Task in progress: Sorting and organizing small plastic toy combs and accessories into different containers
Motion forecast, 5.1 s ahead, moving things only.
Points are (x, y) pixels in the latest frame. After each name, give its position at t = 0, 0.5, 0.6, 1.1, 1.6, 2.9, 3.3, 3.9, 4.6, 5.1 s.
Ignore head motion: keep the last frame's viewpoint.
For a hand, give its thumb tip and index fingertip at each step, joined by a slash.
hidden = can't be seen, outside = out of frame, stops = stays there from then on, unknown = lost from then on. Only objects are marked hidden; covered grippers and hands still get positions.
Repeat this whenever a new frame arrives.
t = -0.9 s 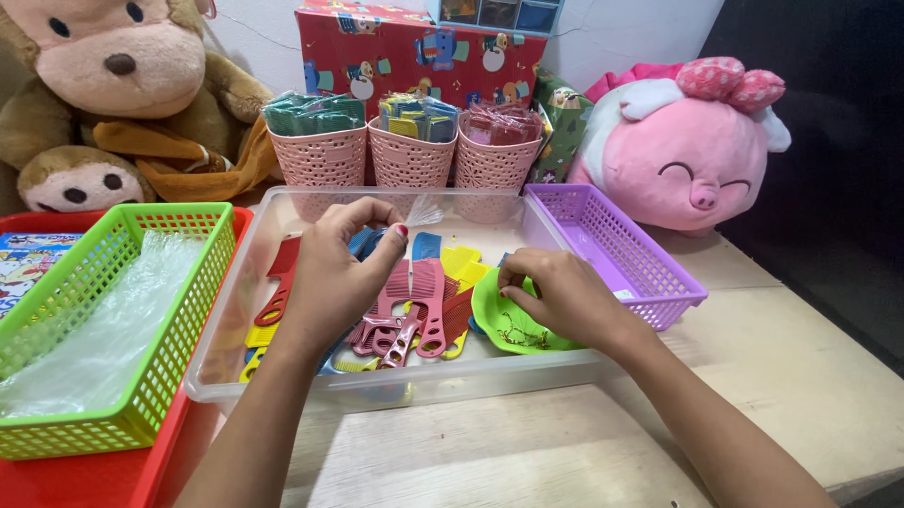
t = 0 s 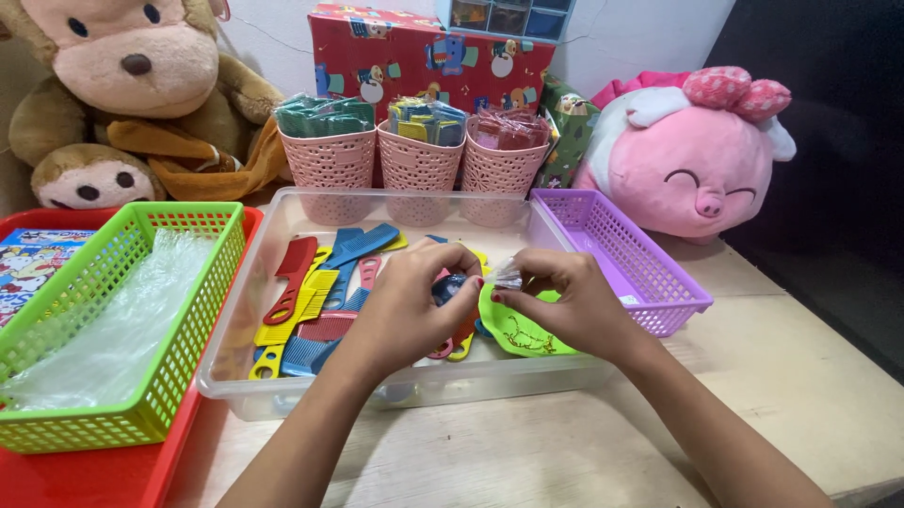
blue comb in clear plastic sleeve: (449, 288) (445, 281) (447, 282) (455, 289) (455, 290) (404, 317) (398, 318) (405, 319) (448, 296) (453, 323)
left hand: (477, 281)/(478, 284) (480, 271)/(486, 270) (482, 273)/(488, 270) (485, 282)/(490, 280) (484, 283)/(490, 279) (500, 293)/(492, 298) (496, 291)/(491, 295) (494, 280)/(490, 284) (488, 288)/(491, 291) (487, 289)/(496, 291)
right hand: (496, 294)/(501, 289) (504, 282)/(503, 267) (505, 281)/(507, 261) (501, 288)/(497, 262) (499, 284)/(500, 269) (503, 266)/(492, 299) (503, 288)/(496, 302) (498, 281)/(491, 285) (493, 287)/(484, 286) (495, 289)/(488, 286)

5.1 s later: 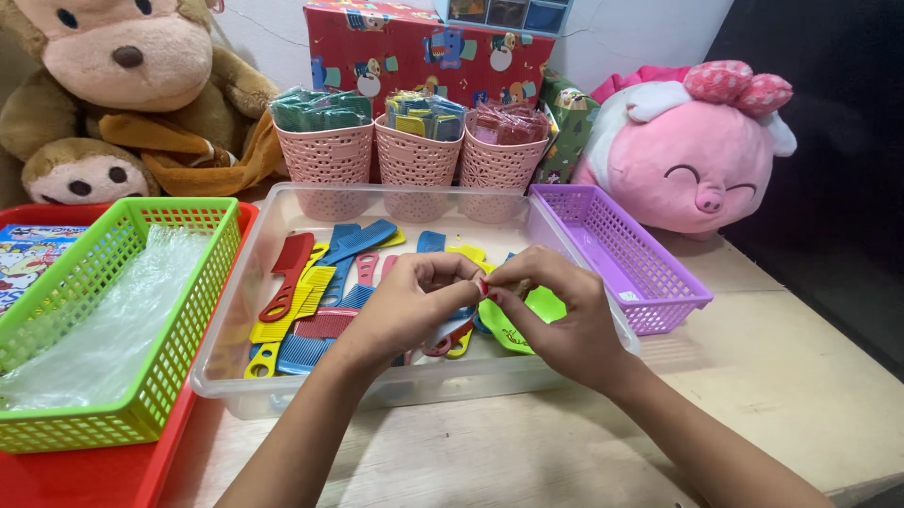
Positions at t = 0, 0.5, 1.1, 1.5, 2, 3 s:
blue comb in clear plastic sleeve: (449, 322) (451, 323) (430, 343) (433, 319) (384, 310) (396, 327)
left hand: (483, 286)/(492, 289) (485, 294)/(491, 300) (465, 339)/(468, 345) (473, 307)/(484, 307) (480, 297)/(480, 296) (497, 287)/(488, 289)
right hand: (492, 287)/(485, 284) (494, 296)/(488, 294) (486, 332)/(474, 338) (488, 304)/(474, 298) (491, 305)/(495, 297) (505, 277)/(500, 284)

